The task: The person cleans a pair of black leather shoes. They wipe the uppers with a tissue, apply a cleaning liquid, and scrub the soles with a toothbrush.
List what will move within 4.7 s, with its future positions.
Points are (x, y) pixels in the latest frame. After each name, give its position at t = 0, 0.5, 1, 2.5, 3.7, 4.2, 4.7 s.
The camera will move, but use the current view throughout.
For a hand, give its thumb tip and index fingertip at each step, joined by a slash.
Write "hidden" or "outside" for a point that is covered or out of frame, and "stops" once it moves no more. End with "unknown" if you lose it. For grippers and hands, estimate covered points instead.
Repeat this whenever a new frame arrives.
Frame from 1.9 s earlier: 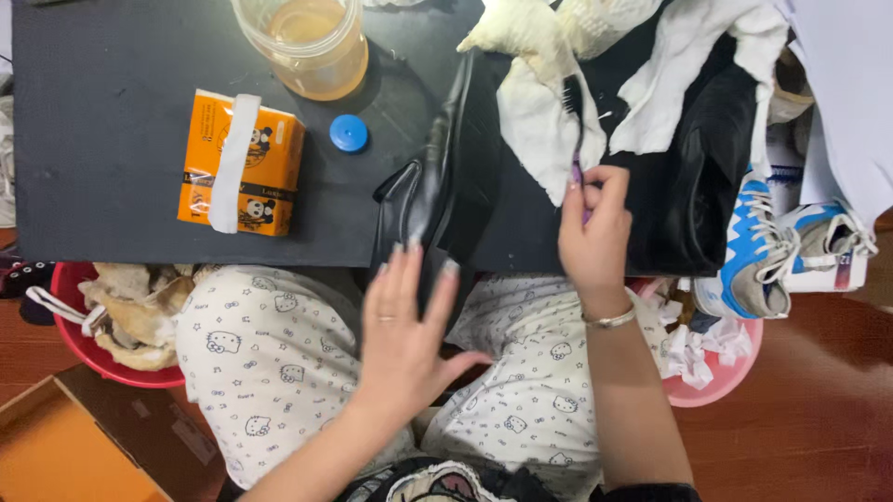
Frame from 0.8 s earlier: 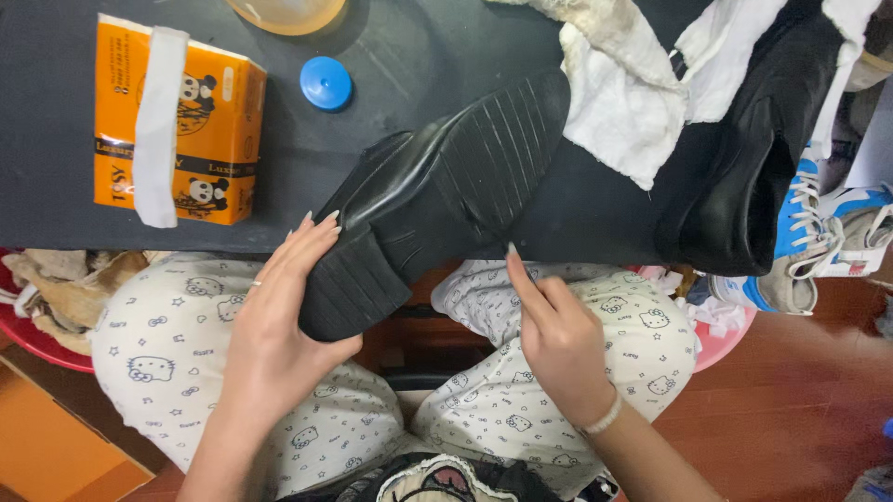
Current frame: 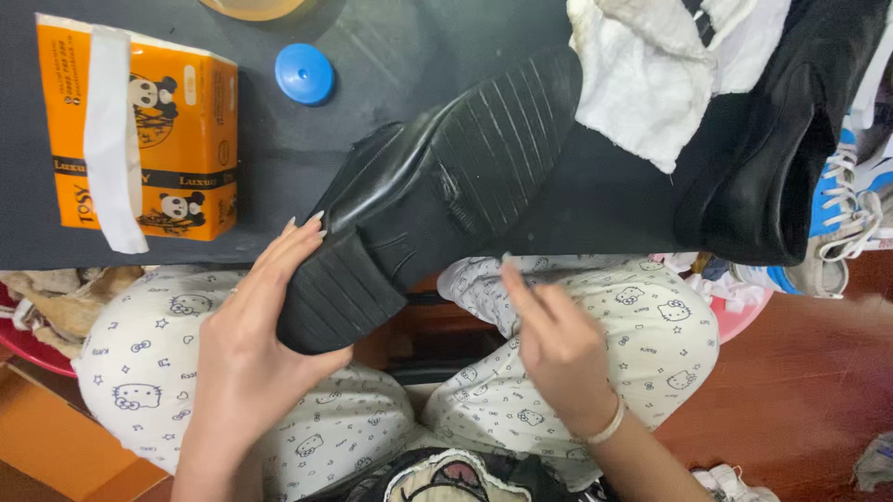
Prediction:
black leather shoe: (419, 198) (430, 194) (432, 195) (400, 225) (402, 204) (367, 176) (340, 180)
purple and black toothbrush: (502, 255) (517, 262) (530, 246) (494, 294) (495, 233) outside outside
orange panda tissue pack: (139, 132) (139, 132) (139, 132) (155, 154) (155, 137) stops
left hand: (342, 332)/(314, 236) (345, 340)/(317, 237) (345, 338)/(317, 238) (307, 329)/(227, 182) (296, 319)/(251, 191) (309, 297)/(231, 187) (304, 304)/(207, 204)
right hand: (527, 296)/(503, 251) (540, 305)/(519, 265) (547, 297)/(525, 257) (494, 324)/(494, 295) (501, 272)/(501, 222) outside outside

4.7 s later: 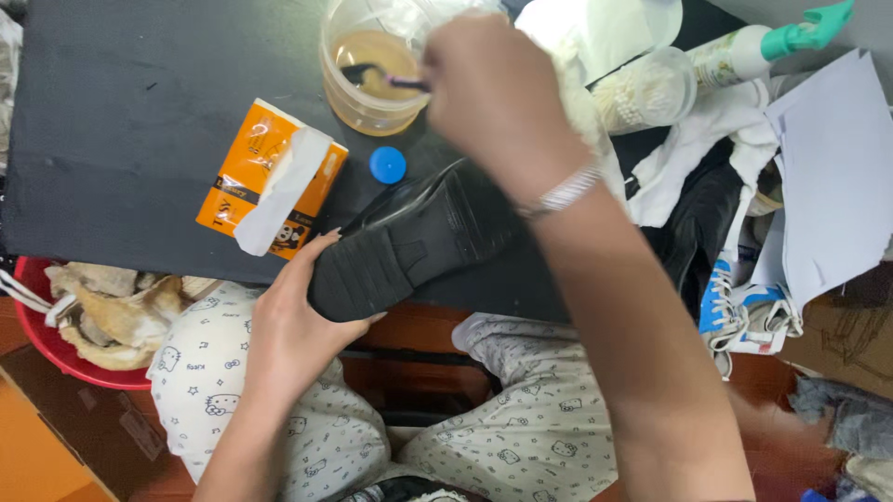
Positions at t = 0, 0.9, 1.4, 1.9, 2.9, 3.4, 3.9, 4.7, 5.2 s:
black leather shoe: (421, 233) (441, 258) (435, 271) (439, 275) (456, 261) (475, 252) stops
purple and black toothbrush: (398, 82) (508, 290) (533, 282) (538, 283) (455, 342) (429, 325) (454, 333) (462, 305) (494, 303)
left hand: (378, 312)/(334, 234) (363, 327)/(351, 249) (362, 337)/(355, 260) (363, 339)/(358, 264) (404, 322)/(360, 250) (407, 312)/(375, 247) stops
right hand: (441, 70)/(443, 66) (526, 328)/(520, 291) (519, 327)/(517, 300) (515, 327)/(513, 301) (474, 378)/(473, 346) (453, 368)/(439, 336) (459, 370)/(446, 340) (492, 334)/(484, 303) (489, 356)/(481, 321)

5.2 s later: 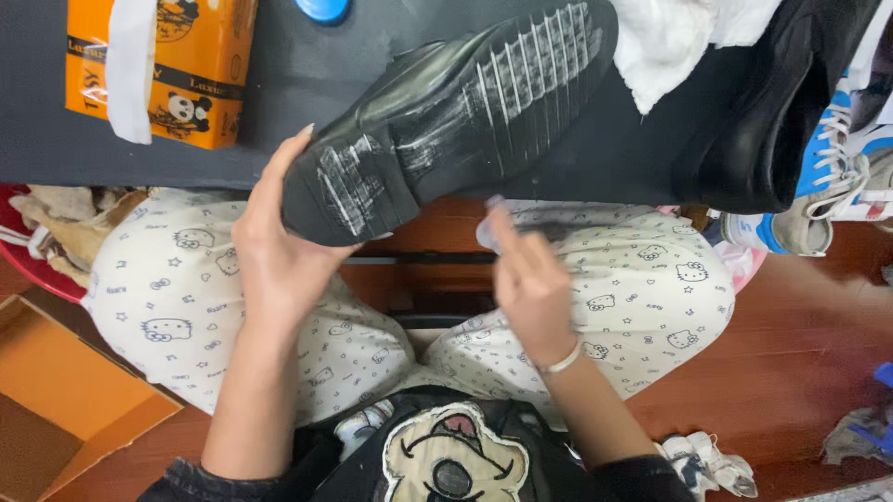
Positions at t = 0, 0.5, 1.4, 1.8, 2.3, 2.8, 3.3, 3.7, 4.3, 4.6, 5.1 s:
black leather shoe: (449, 120) (446, 118) (448, 108) (447, 102) (446, 100) (448, 108) (450, 107) (425, 136) (337, 146) (326, 142) (335, 122)
purple and black toothbrush: (493, 199) (471, 223) (383, 211) (372, 221) (380, 260) (386, 213) (423, 199) (549, 182) (498, 214) (505, 209) (399, 252)
orange panda tissue pack: (159, 66) (159, 66) (159, 66) (159, 66) (159, 66) (159, 66) (159, 66) (159, 66) (131, 63) (121, 37) (74, 18)
left hand: (372, 215)/(304, 126) (368, 214)/(302, 127) (372, 206)/(290, 114) (370, 204)/(292, 114) (362, 200)/(289, 105) (380, 208)/(297, 116) (377, 205)/(301, 117) (353, 226)/(283, 129) (250, 232)/(200, 115) (239, 221)/(187, 102) (229, 206)/(178, 87)
right hand: (491, 266)/(475, 225) (492, 265)/(481, 225) (432, 266)/(393, 227) (417, 277)/(374, 236) (431, 303)/(390, 268) (431, 284)/(397, 237) (459, 269)/(434, 224) (536, 229)/(540, 193) (498, 260)/(500, 229) (496, 258)/(500, 224) (458, 275)/(443, 244)

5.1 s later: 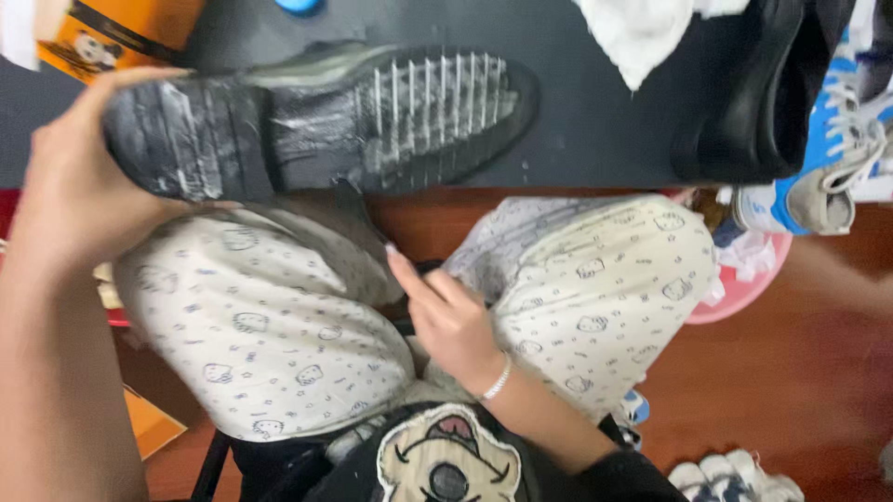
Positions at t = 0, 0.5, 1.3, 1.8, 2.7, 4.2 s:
black leather shoe: (321, 120) (313, 126) (322, 127) (313, 117) (309, 119) (349, 121)
purple and black toothbrush: (384, 243) (431, 213) (425, 155) (413, 236) (503, 178) (454, 175)
orange panda tissue pack: (98, 31) outside stops
left hand: (224, 196)/(180, 85) (235, 208)/(161, 71) (238, 196)/(186, 76) (229, 197)/(174, 69) (228, 199)/(178, 73) (208, 198)/outside
right hand: (443, 266)/(425, 232) (450, 268)/(436, 222) (445, 231)/(429, 186) (450, 281)/(431, 246) (477, 235)/(487, 198) (469, 221)/(473, 170)

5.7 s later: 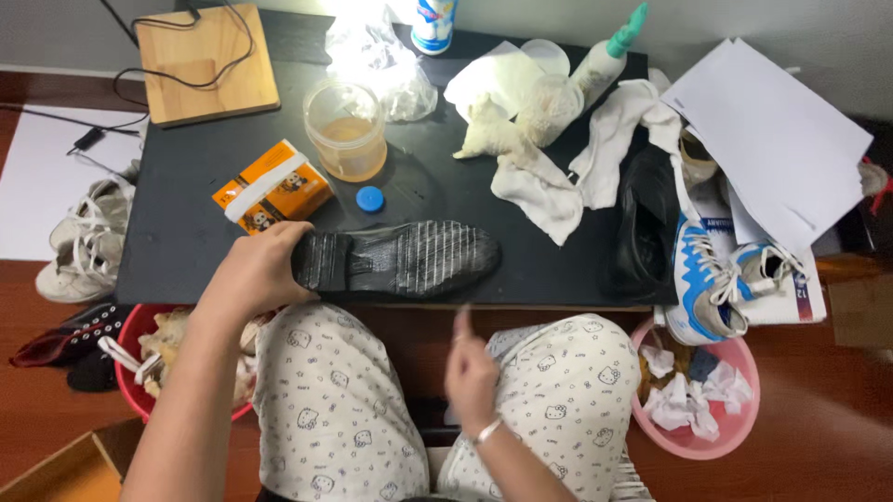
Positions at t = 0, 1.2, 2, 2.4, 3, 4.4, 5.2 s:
purple and black toothbrush: (463, 304) (474, 278) (450, 263) (421, 274) (380, 297) (436, 325) (430, 302)
right hand: (460, 341)/(461, 315) (473, 322)/(474, 285) (445, 304)/(445, 269) (435, 311)/(426, 273) (410, 333)/(398, 293) (457, 349)/(454, 319) (456, 325)/(451, 295)

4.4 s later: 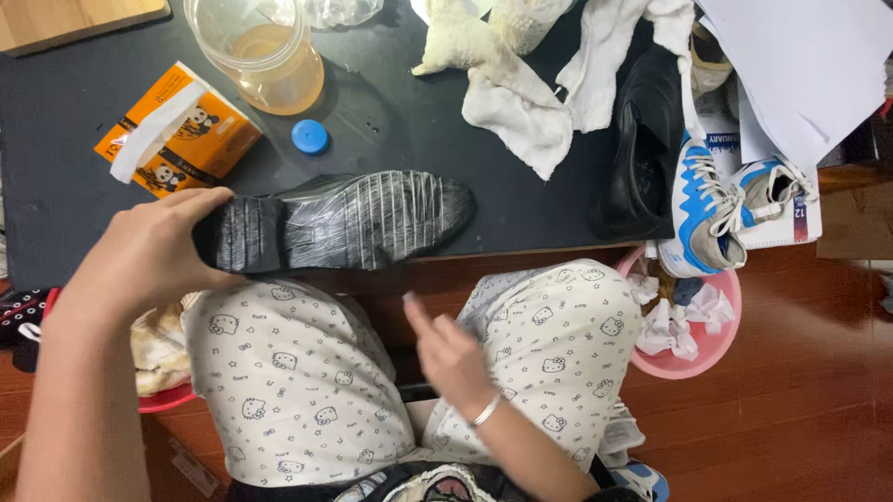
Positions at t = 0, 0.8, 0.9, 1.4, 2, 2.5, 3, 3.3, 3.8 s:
purple and black toothbrush: (407, 293) (396, 269) (454, 227) (454, 273) (453, 260) (448, 270) (461, 261) (453, 264) (443, 290)
right hand: (435, 315)/(427, 284) (430, 292)/(419, 258) (445, 280)/(442, 245) (451, 301)/(458, 268) (454, 294)/(459, 259) (451, 300)/(453, 267) (452, 297)/(461, 265) (443, 304)/(452, 272) (431, 332)/(433, 302)

